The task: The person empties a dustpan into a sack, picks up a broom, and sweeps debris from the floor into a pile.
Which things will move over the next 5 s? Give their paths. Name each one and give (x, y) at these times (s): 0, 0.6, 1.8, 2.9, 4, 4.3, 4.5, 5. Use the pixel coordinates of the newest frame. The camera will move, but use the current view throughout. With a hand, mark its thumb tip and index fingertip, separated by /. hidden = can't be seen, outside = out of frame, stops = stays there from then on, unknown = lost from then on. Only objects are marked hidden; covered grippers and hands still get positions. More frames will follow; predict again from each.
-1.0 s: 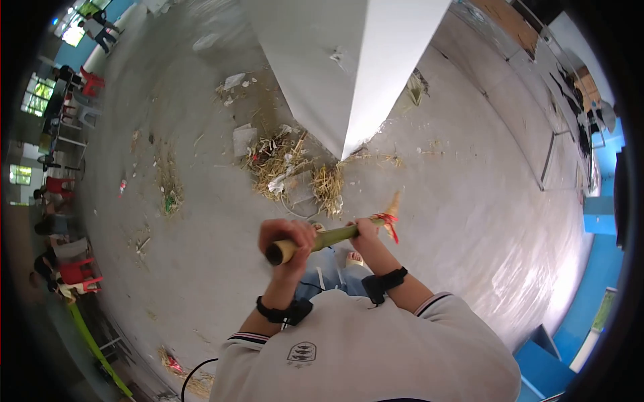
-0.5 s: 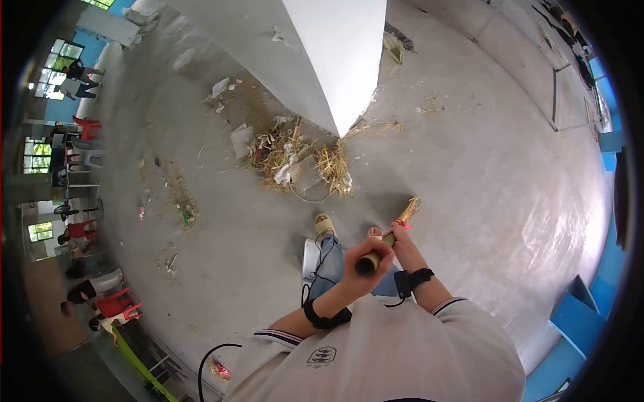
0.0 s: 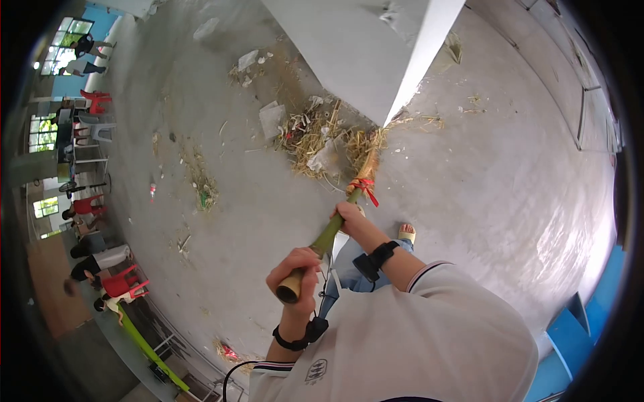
straw broom with green bamboo handle: (350, 201) (373, 212) (594, 172) (605, 146) (564, 112) (565, 118) (573, 112) (587, 100)
left hand: (316, 268)/(317, 263) (370, 310)/(371, 310) unknown
right hand: (335, 206)/(338, 206) (346, 211)/(349, 210) (572, 175)/(569, 175) (594, 147)/(592, 148) (538, 126)/(538, 129) (532, 135)/(529, 139) (541, 126)/(538, 130) (570, 105)/(569, 107)

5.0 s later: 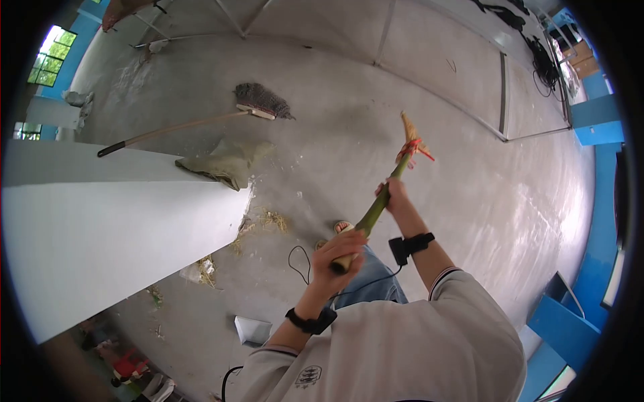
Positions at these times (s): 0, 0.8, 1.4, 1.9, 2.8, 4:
straw broom with green bamboo handle: (396, 175) (266, 262) (192, 357) (295, 351) (290, 338) (274, 367)
left hand: (362, 257)/(360, 249) (251, 335)/(247, 338) outside outside (276, 401)/outside (253, 401)/(249, 401)
right hand: (385, 178)/(386, 180) (282, 256)/(287, 246) (207, 348)/(207, 343) (296, 330)/(295, 323) (280, 332)/(280, 323) (299, 347)/(299, 343)

